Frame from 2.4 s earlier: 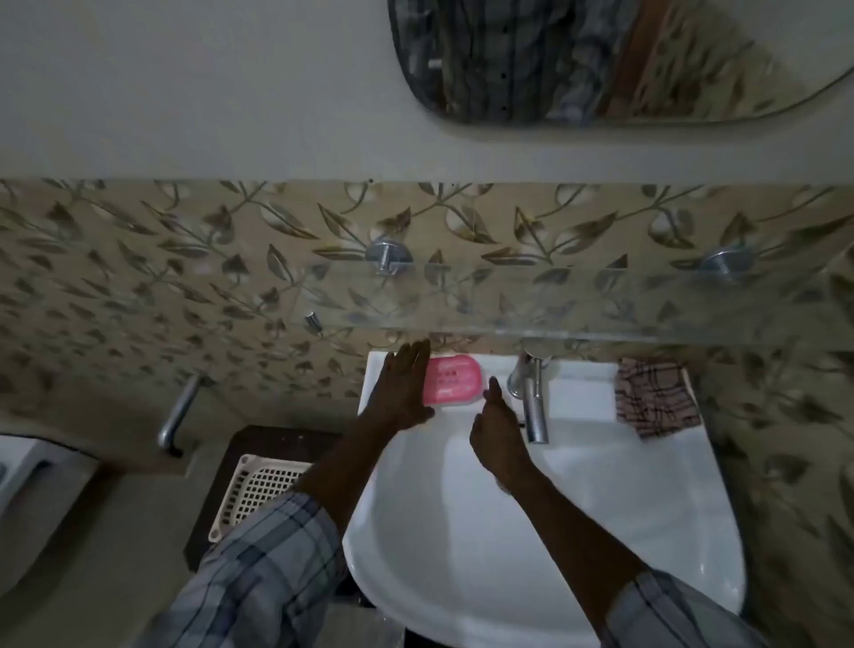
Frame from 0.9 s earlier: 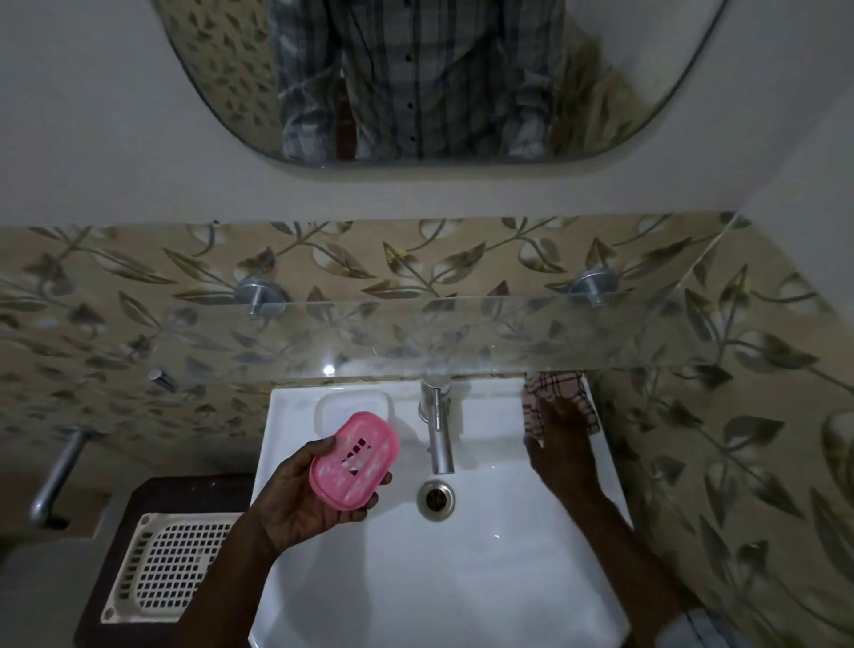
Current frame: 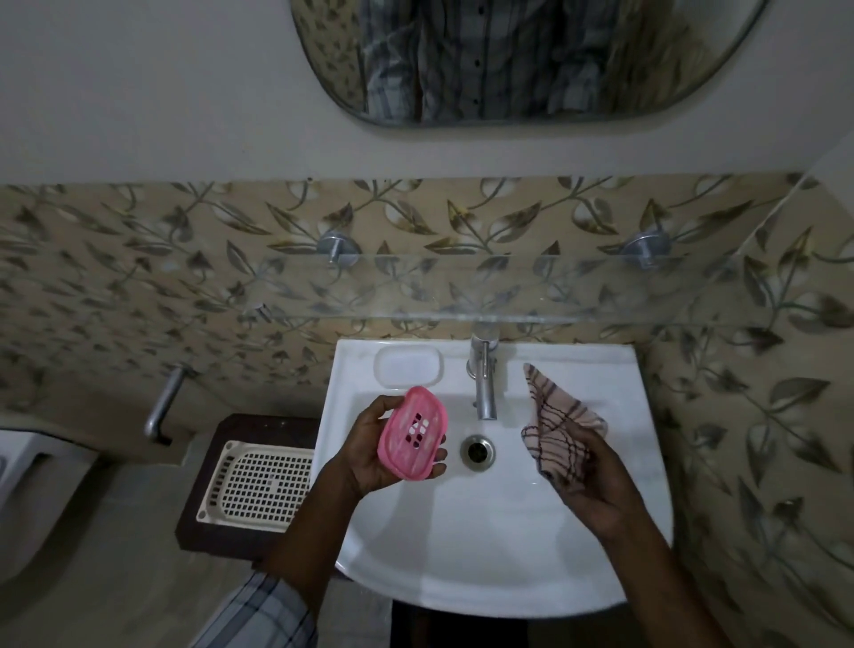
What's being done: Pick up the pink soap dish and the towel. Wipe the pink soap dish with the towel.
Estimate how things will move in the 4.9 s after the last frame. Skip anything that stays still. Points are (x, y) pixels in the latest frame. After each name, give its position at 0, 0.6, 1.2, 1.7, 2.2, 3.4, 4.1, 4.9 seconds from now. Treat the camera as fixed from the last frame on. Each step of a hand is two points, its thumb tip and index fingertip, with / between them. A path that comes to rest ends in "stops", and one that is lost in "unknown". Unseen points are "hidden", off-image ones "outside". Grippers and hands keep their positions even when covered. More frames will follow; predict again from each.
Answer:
pink soap dish: (414, 433) (401, 434) (411, 428) (412, 414) (424, 421) (423, 411) (431, 393) (430, 440)
pink checked towel: (559, 428) (516, 418) (507, 421) (433, 454) (439, 483) (448, 482) (424, 458) (450, 453)
left hand: (414, 403)/(445, 428) (400, 404)/(432, 427) (405, 395)/(436, 420) (410, 382)/(440, 409) (416, 387)/(446, 409) (412, 379)/(446, 399) (423, 370)/(454, 392) (440, 395)/(476, 423)
right hand: (562, 425)/(537, 415) (537, 420)/(509, 403) (516, 422)/(517, 397) (443, 463)/(424, 439) (444, 463)/(430, 451) (456, 473)/(435, 452) (442, 463)/(412, 434) (452, 428)/(441, 412)

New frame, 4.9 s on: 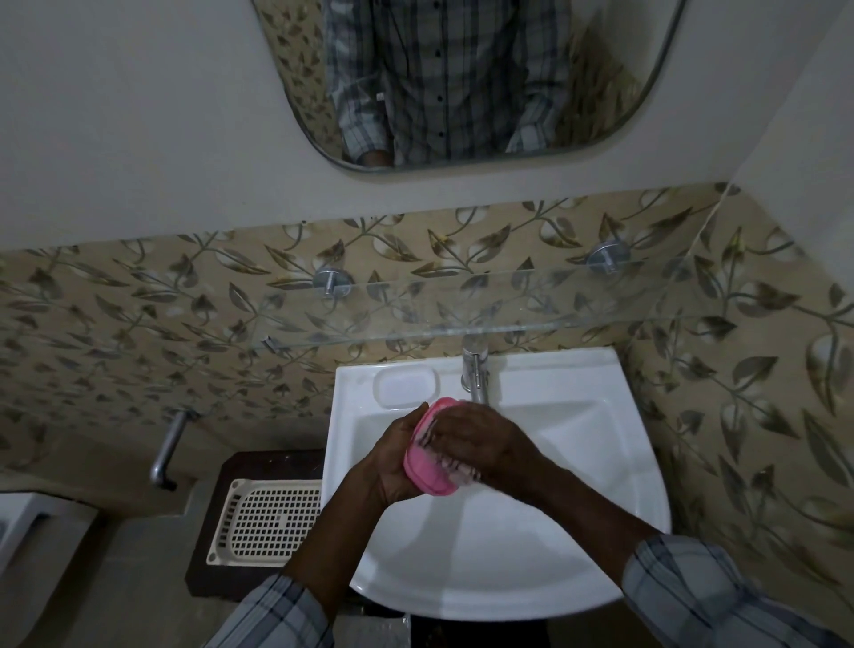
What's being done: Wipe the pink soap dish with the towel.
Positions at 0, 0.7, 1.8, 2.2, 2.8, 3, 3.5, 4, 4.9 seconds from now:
pink soap dish: (432, 449) (437, 449) (413, 437) (411, 444) (423, 423) (417, 417) (426, 433) (435, 451) (439, 436)
pink checked towel: (451, 454) (449, 450) (486, 423) (487, 403) (489, 438) (494, 431) (434, 432) (451, 422) (451, 396)
left hand: (438, 406)/(473, 429) (434, 408)/(469, 426) (379, 408)/(432, 418) (379, 412)/(432, 422) (396, 390)/(441, 402) (397, 385)/(439, 400) (417, 389)/(460, 412) (443, 400)/(460, 419) (419, 403)/(452, 405)
right hand: (451, 436)/(440, 421) (451, 450)/(435, 431) (486, 408)/(478, 399) (502, 397)/(492, 382) (491, 424)/(474, 427) (491, 424)/(475, 415) (451, 463)/(426, 408) (444, 420)/(433, 410) (454, 408)/(462, 393)

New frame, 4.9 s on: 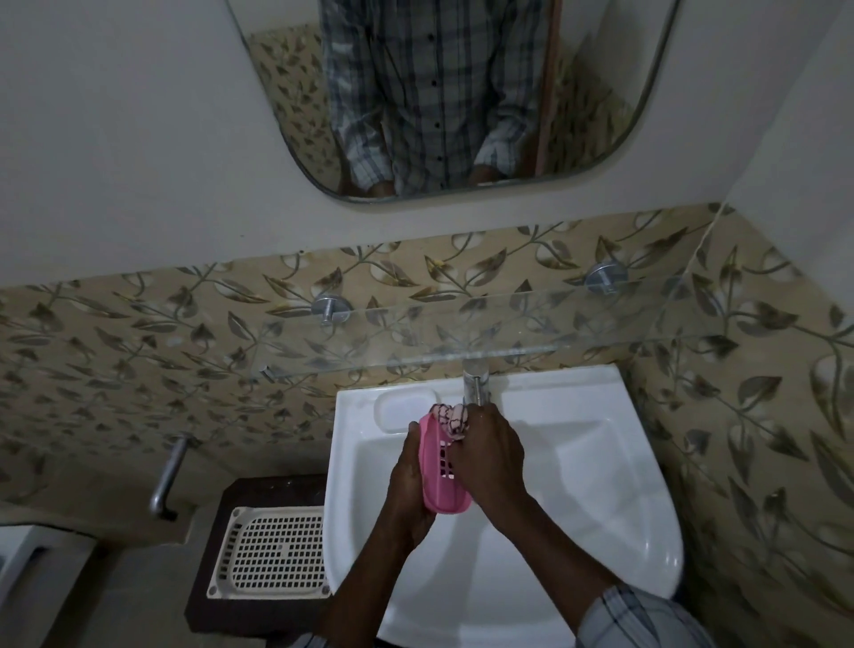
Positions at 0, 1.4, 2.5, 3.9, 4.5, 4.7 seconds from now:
pink soap dish: (442, 464) (448, 453) (449, 449) (427, 414) (431, 433) (429, 432)
pink checked towel: (452, 421) (466, 416) (469, 415) (453, 461) (464, 477) (462, 474)
left hand: (420, 430)/(454, 431) (426, 416)/(450, 416) (425, 415)/(456, 418) (409, 397)/(449, 412) (411, 398)/(442, 419) (411, 397)/(444, 418)
right hand: (456, 434)/(464, 418) (467, 421)/(462, 403) (467, 419)/(461, 410) (430, 451)/(432, 442) (471, 465)/(446, 457) (470, 469)/(445, 463)

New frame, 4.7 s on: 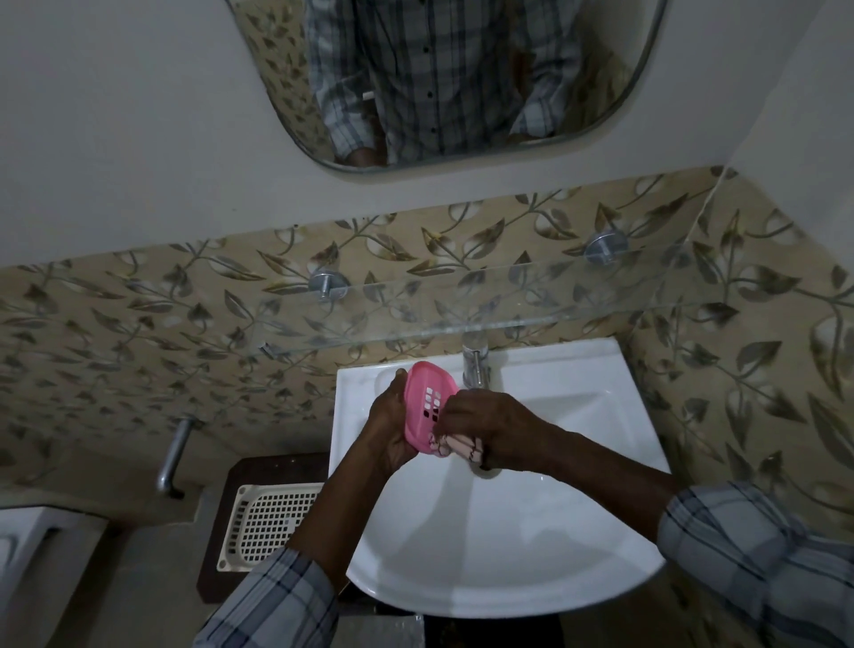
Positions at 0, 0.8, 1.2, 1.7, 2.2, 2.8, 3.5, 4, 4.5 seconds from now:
pink soap dish: (428, 406) (432, 412) (426, 449) (431, 425) (446, 423) (419, 428) (431, 411) (420, 386) (439, 416)
pink checked towel: (462, 445) (437, 425) (441, 419) (447, 385) (466, 406) (499, 390) (471, 400) (453, 440) (450, 400)
left hand: (410, 372)/(443, 393) (430, 390)/(465, 399) (430, 398)/(461, 406) (430, 382)/(459, 378) (418, 392)/(447, 380) (405, 395)/(448, 410) (407, 383)/(441, 386) (408, 371)/(437, 378) (418, 390)/(449, 388)
right hand: (469, 441)/(445, 435) (467, 438)/(423, 425) (479, 429)/(430, 408) (456, 424)/(433, 381) (459, 378)/(460, 383) (505, 396)/(471, 375) (473, 381)/(467, 370) (464, 399)/(454, 400) (457, 400)/(446, 365)

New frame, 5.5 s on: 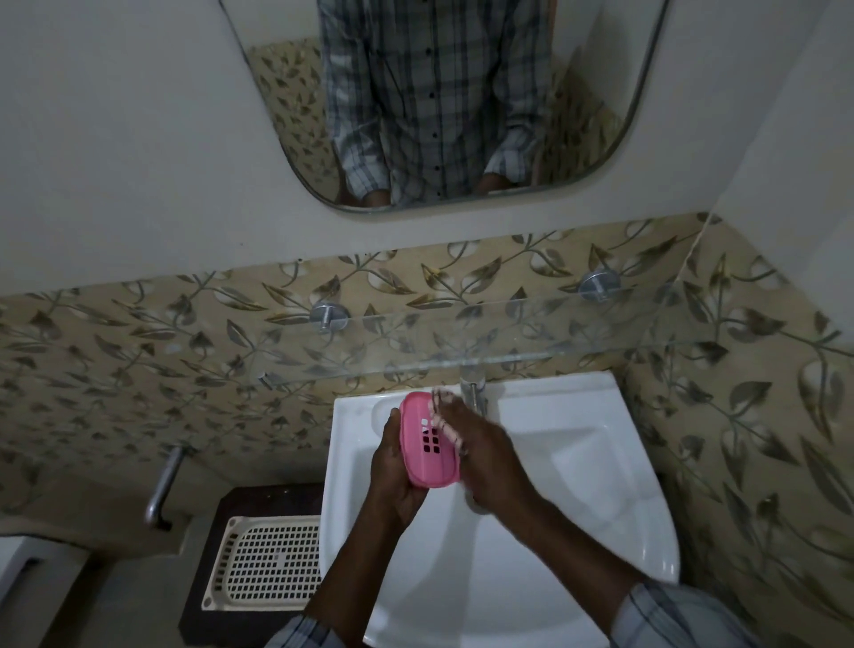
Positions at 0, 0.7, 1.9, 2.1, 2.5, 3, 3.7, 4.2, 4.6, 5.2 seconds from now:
pink soap dish: (430, 440) (405, 421) (427, 434) (399, 427) (401, 439) (407, 445) (416, 453) (418, 436) (396, 432) (408, 436)
pink checked towel: (447, 421) (428, 477) (457, 468) (489, 451) (494, 450) (449, 433) (466, 415) (433, 478) (506, 439) (456, 432)
left hand: (398, 416)/(433, 417) (385, 416)/(413, 417) (412, 405)/(439, 418) (373, 410)/(418, 407) (383, 405)/(429, 416) (406, 407)/(442, 426) (411, 408)/(443, 428) (399, 403)/(429, 408) (372, 408)/(419, 412) (380, 412)/(421, 413)
right hand: (447, 435)/(432, 419) (439, 463)/(422, 435) (464, 464)/(462, 428) (495, 449)/(488, 427) (481, 439)/(468, 424) (455, 459)/(428, 454) (452, 449)/(436, 452) (449, 483)/(423, 478) (485, 430)/(481, 415) (455, 442)/(442, 424)

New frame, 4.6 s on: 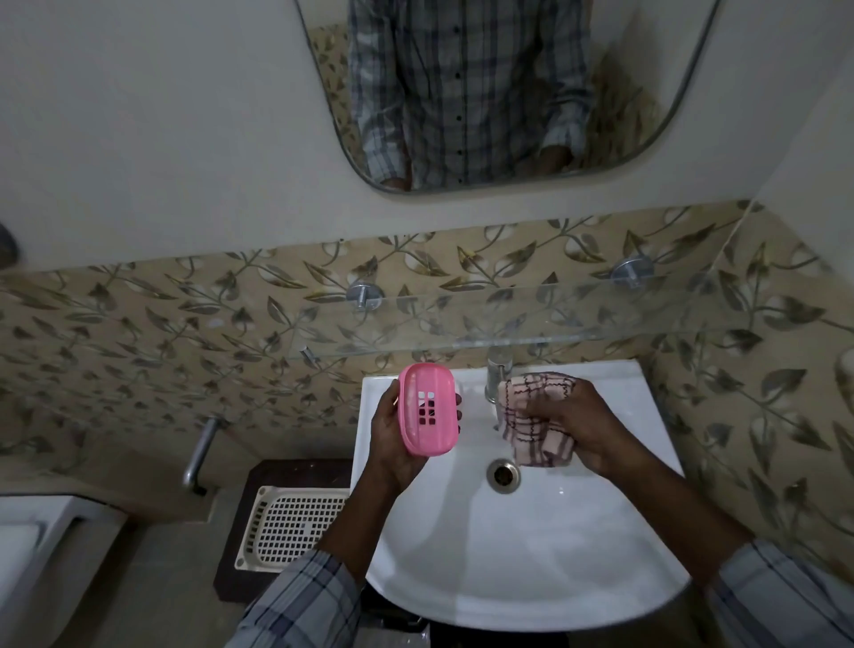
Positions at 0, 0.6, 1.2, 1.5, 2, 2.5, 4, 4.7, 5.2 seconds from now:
pink soap dish: (428, 409) (440, 413) (433, 405) (437, 411) (440, 414) (432, 411) (443, 427) (448, 425) (454, 437)
pink checked towel: (536, 418) (487, 410) (512, 436) (498, 422) (475, 396) (449, 447) (509, 404) (463, 447) (467, 454)
left hand: (407, 385)/(450, 391) (414, 389)/(453, 392) (412, 384)/(445, 380) (410, 381)/(453, 380) (402, 377)/(453, 374) (403, 381)/(448, 379) (423, 400)/(467, 398) (438, 399)/(481, 399) (445, 413)/(479, 409)
right hand: (517, 408)/(512, 395) (487, 419)/(475, 402) (502, 408)/(499, 398) (482, 453)/(465, 435) (474, 410)/(466, 390) (466, 456)/(448, 437) (501, 400)/(499, 377) (460, 441)/(456, 410) (463, 464)/(468, 410)

